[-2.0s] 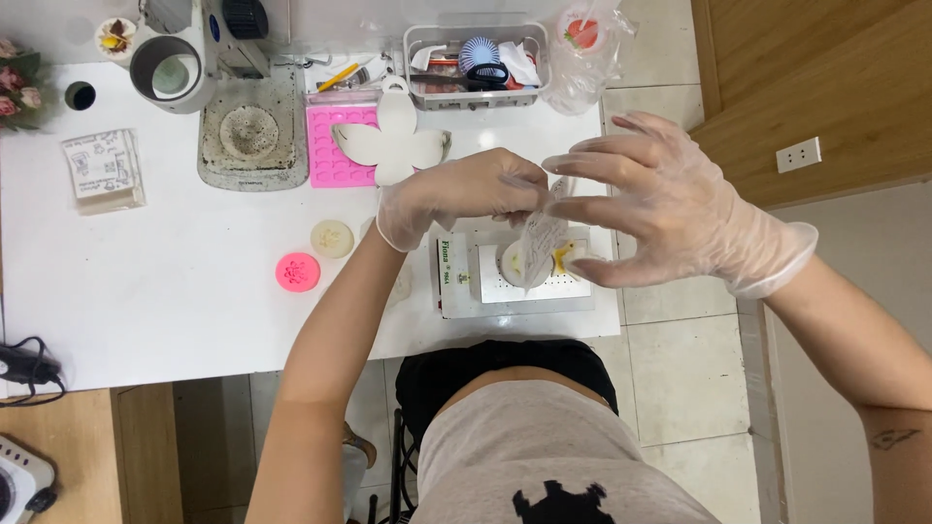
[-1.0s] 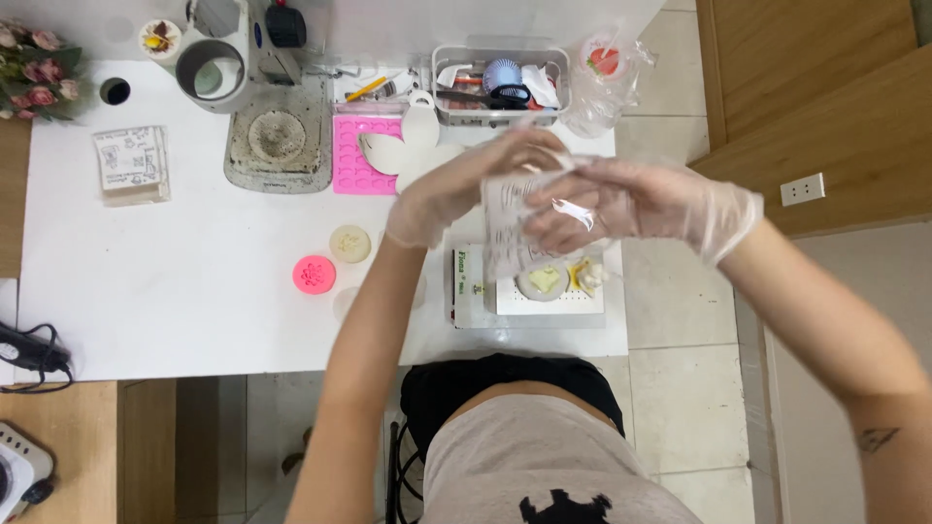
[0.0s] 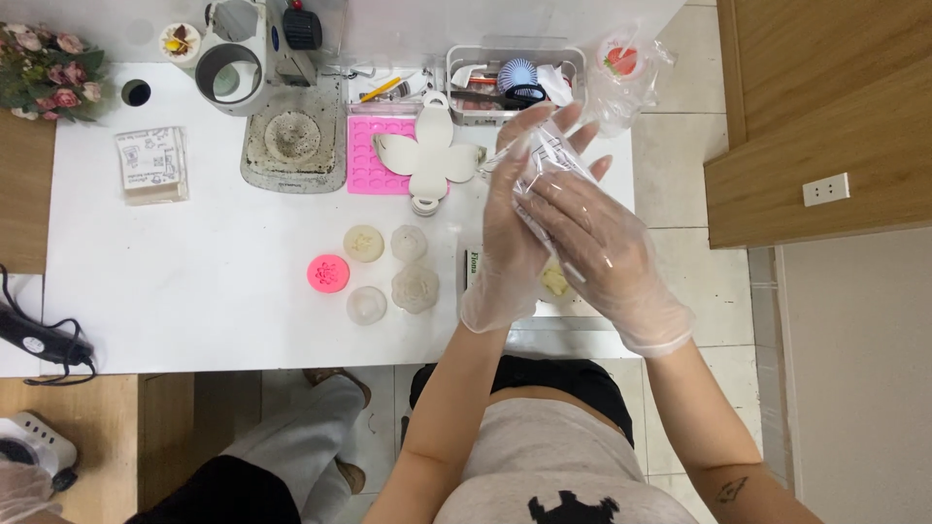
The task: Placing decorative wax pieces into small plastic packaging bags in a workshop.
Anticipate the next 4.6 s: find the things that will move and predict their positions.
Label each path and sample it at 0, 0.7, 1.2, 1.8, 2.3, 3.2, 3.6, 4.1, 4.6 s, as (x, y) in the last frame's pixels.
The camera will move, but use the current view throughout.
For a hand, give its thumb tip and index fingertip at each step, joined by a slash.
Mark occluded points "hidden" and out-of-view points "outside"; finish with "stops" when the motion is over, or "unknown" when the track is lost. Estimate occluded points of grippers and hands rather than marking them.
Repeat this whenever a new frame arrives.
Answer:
small clear printed plastic bag: (546, 189) (553, 223) (528, 228) (508, 224) (497, 229) (516, 231) (517, 226) (531, 225) (527, 226)
star-shaped decorated wax piece: (601, 280) (601, 280) (601, 280) (601, 280) (607, 274) (562, 292) (561, 268) (573, 264) (576, 271)
left hand: (513, 145)/(540, 106) (540, 167)/(565, 147) (518, 176)/(526, 165) (472, 190)/(489, 183) (461, 189)/(483, 184) (458, 176)/(490, 162) (485, 181)/(500, 155) (476, 181)/(493, 154) (463, 176)/(486, 178)
right hand: (558, 235)/(533, 196) (550, 238)/(540, 202) (539, 246)/(519, 209) (618, 250)/(608, 220) (621, 302)/(616, 262) (587, 278)/(573, 272) (597, 261)/(581, 258) (604, 270)/(565, 267) (609, 270)/(568, 259)

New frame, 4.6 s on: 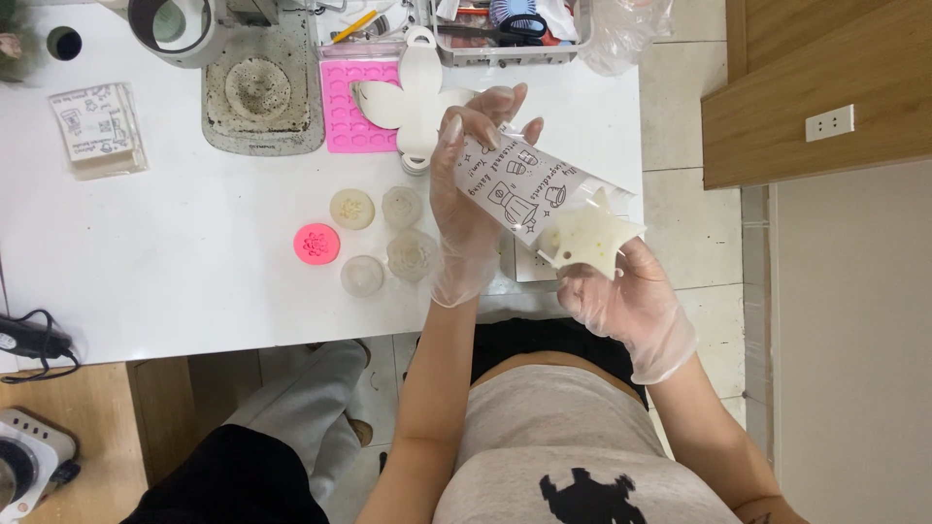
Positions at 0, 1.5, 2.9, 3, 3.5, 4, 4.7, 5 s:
small clear printed plastic bag: (536, 189) (510, 200) (553, 187) (566, 179) (590, 178) (625, 138) (641, 114) (635, 108)
star-shaped decorated wax piece: (590, 237) hidden (617, 243) (617, 243) hidden hidden hidden hidden
left hand: (460, 135)/(488, 136) (424, 137)/(458, 185) (434, 129)/(478, 169) (441, 123)/(484, 165) (534, 99)/(554, 124) (590, 77)/(611, 12) (623, 75)/(651, 26) (569, 41)/outside
right hand: (627, 234)/(579, 222) (580, 271)/(608, 233) (584, 212)/(612, 213) (587, 198)/(611, 182) (548, 251)/(571, 174) (548, 248)/(581, 136) (542, 214)/(611, 94) (555, 239)/(631, 89)

